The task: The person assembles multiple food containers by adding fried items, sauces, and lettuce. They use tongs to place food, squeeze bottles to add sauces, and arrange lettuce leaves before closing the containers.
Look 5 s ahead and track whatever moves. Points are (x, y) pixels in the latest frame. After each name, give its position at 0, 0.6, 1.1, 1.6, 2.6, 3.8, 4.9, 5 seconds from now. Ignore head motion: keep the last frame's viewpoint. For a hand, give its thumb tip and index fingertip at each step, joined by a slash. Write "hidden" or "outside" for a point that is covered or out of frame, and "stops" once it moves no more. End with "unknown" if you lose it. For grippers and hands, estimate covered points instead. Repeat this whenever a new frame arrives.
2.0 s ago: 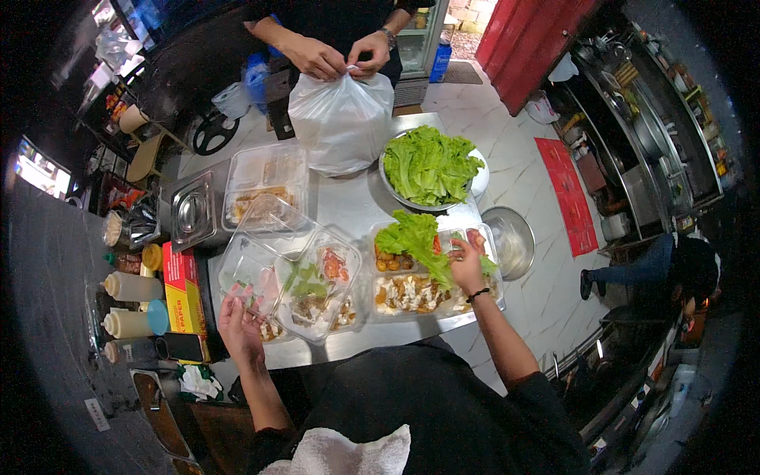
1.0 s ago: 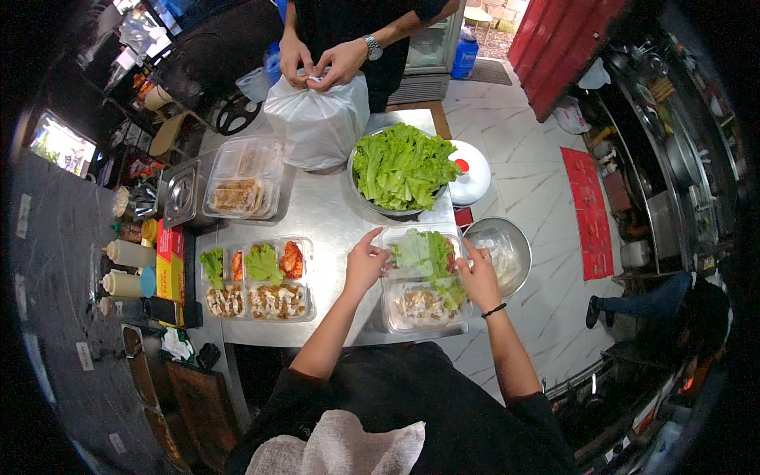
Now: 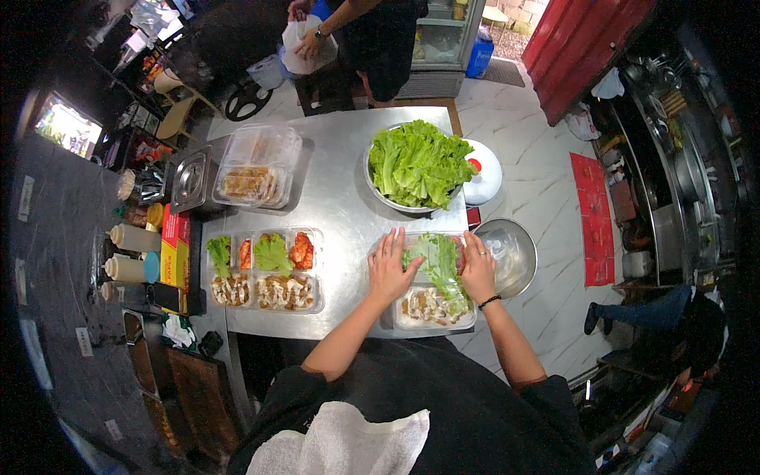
clear plastic lid: hidden hidden (500, 259) (500, 259) (494, 263) (545, 244) (319, 265) (319, 268)
left hand: (421, 261)/(397, 230) (438, 293)/(414, 248) (440, 341)/(446, 292) (436, 332)/(435, 284) (459, 333)/(462, 294) (446, 282)/(440, 249) (270, 254)/(262, 237) (272, 256)/(265, 240)
right hand: (464, 258)/(466, 232) (447, 274)/(461, 242) (442, 297)/(462, 262) (441, 289)/(464, 261) (483, 253)/(480, 247) (595, 278)/(595, 272) (334, 239)/(343, 234) (335, 242)/(342, 237)

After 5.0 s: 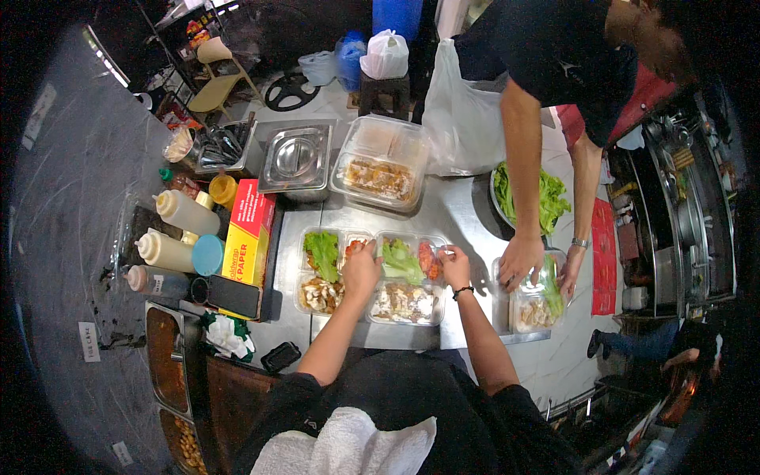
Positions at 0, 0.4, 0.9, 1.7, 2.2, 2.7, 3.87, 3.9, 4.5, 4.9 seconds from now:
clear meal tray with lettuce and kimchi: (407, 283) (445, 297) (442, 297) (464, 256) (451, 223) (410, 234) hidden hidden hidden hidden
clear meal tray with lettuce and kimchi: (329, 273) (329, 273) (329, 273) (329, 273) (339, 282) (378, 303) (462, 247) stops
clear plastic lid: (407, 277) (444, 293) (441, 295) (465, 254) (449, 221) (409, 230) hidden hidden hidden hidden
clear plastic lid: hidden hidden hidden hidden (574, 277) (544, 281) (468, 230) (464, 232) (465, 241) (454, 250)
left hand: (380, 260)/(372, 242) (424, 280)/(428, 254) (450, 291)/(427, 252) (425, 276)/(406, 240) (298, 284)/(293, 285) (334, 315)/(330, 321) (433, 272)/(419, 256) (435, 276)/(421, 260) (442, 243)/(442, 218) (440, 251)/(438, 224)
right hand: (438, 252)/(442, 249) (469, 264)/(481, 248) (453, 268)/(471, 248) (475, 279)/(499, 255) (456, 269)/(463, 247) (539, 291)/(540, 278) (483, 255)/(483, 231) (470, 251)/(470, 228) (438, 273)/(440, 258) (464, 221)/(475, 204)

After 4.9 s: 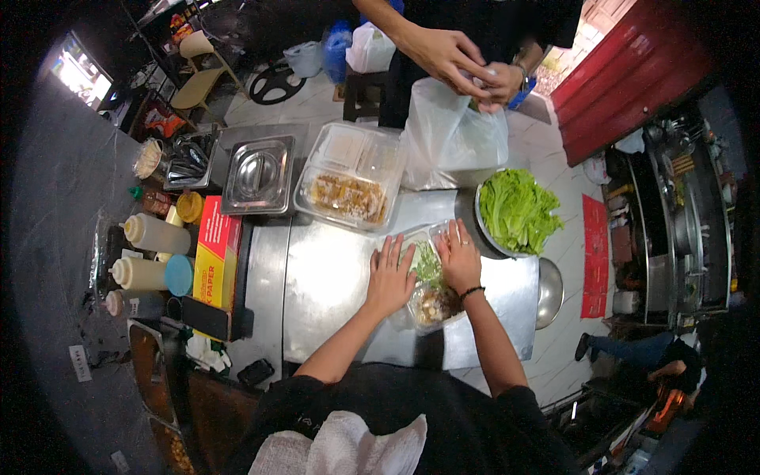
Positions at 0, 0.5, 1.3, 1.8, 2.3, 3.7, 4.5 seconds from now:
clear meal tray with lettuce and kimchi: (427, 283) (427, 283) (445, 253) (446, 244) stops
clear plastic lid: (427, 275) (431, 279) (441, 246) (445, 241) stops
clear tray of fried meat and potatoes: (350, 183) (350, 183) (350, 183) (350, 183) (355, 188) (252, 305) (252, 305)
clear plastic lid: (351, 175) (351, 175) (351, 175) (351, 175) (353, 179) (229, 450) (223, 461)
left hand: (413, 275)/(411, 246) (418, 288)/(408, 244) (450, 295)/(432, 247) (297, 214)/(300, 213) (318, 214)/(312, 215) (263, 454)/(255, 458) (229, 373)/(224, 369)
right hand: (441, 242)/(453, 222) (437, 247)/(446, 225) (445, 267)/(465, 238) (391, 191)/(401, 188) (406, 176)/(403, 177) (382, 203)/(389, 192) (389, 171)/(397, 168)

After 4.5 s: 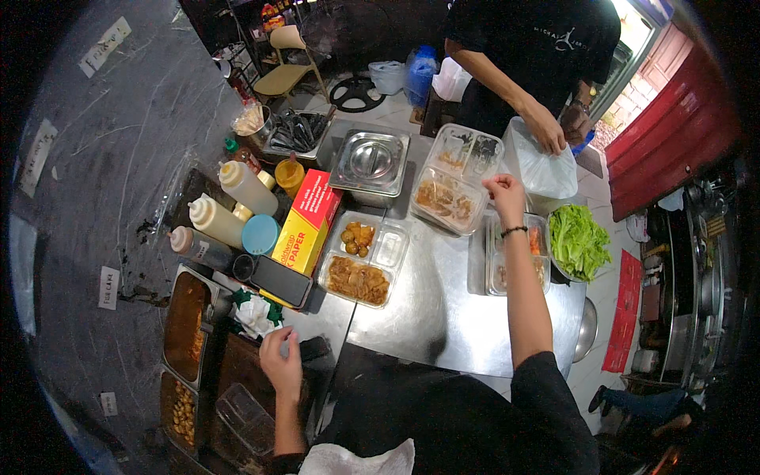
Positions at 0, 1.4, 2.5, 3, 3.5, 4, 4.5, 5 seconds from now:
clear tray of fried meat and potatoes: (455, 184) (456, 185) (422, 299) stops
clear tray of fried meat and potatoes: hidden hidden (442, 197) (442, 197) (442, 197) (442, 197) (454, 184) (454, 190)
clear plastic lid: (458, 175) (248, 416) (248, 416) (248, 416) (248, 416) (248, 416) hidden hidden
clear plastic lid: hidden hidden (459, 189) (450, 197) (451, 209) (361, 327) (249, 427) (247, 419)
left hand: (294, 335)/(289, 331) (351, 312)/(349, 310) (332, 335)/(322, 326) (328, 331)/(318, 323) (372, 282)/(362, 263) (308, 357)/(296, 353) (259, 435)/(251, 436) (267, 360)/(256, 355)
right hand: (485, 182)/(490, 182) (493, 179)/(493, 183) (486, 181)/(495, 173) (485, 179)/(493, 176) (497, 207)/(501, 194) (430, 287)/(426, 269) (468, 188)/(464, 198) (488, 186)/(486, 190)

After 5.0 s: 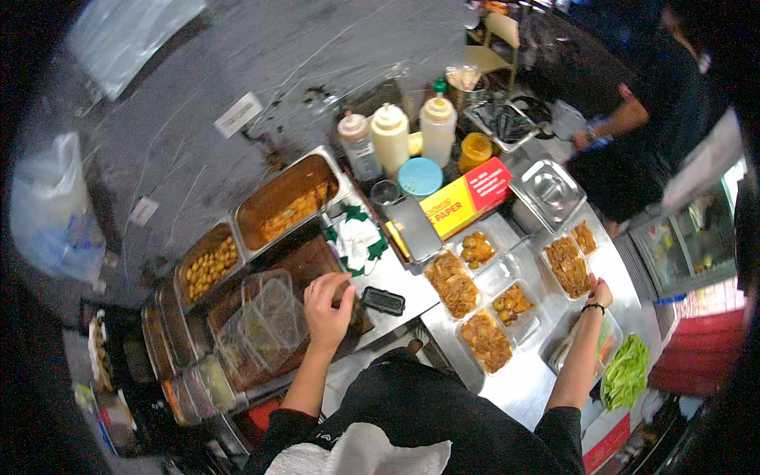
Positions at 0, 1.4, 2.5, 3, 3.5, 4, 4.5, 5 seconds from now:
clear tray of fried meat and potatoes: (574, 259) (515, 373) (530, 376) stops
mayonnaise squeeze bottle: (391, 139) (390, 134) (521, 435) (534, 434) (548, 447) (546, 424) (540, 391) (521, 372)
left hand: (353, 287)/(346, 276) (405, 123)/(369, 104) (464, 355)/(465, 340) (466, 333)/(470, 320) (482, 344)/(485, 330) (464, 337)/(466, 322) (419, 307)/(421, 293) (391, 285)/(394, 273)
right hand: (599, 277)/(596, 278) (541, 388)/(541, 383) (504, 439)/(528, 411) (522, 433)/(541, 405) (540, 448)/(552, 425) (529, 424)/(550, 399) (528, 396)/(540, 367) (510, 378)/(523, 342)

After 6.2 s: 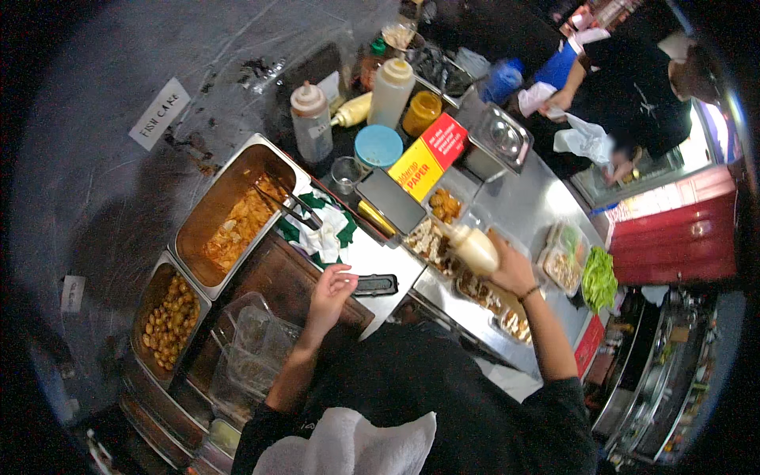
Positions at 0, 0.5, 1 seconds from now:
mayonnaise squeeze bottle: (481, 253) (387, 92) (352, 110)
left hand: (353, 283)/(349, 268) (342, 287)/(334, 273) (407, 249)/(398, 234)
right hand: (481, 273)/(490, 234) (364, 118)/(403, 64) (445, 148)/(455, 132)

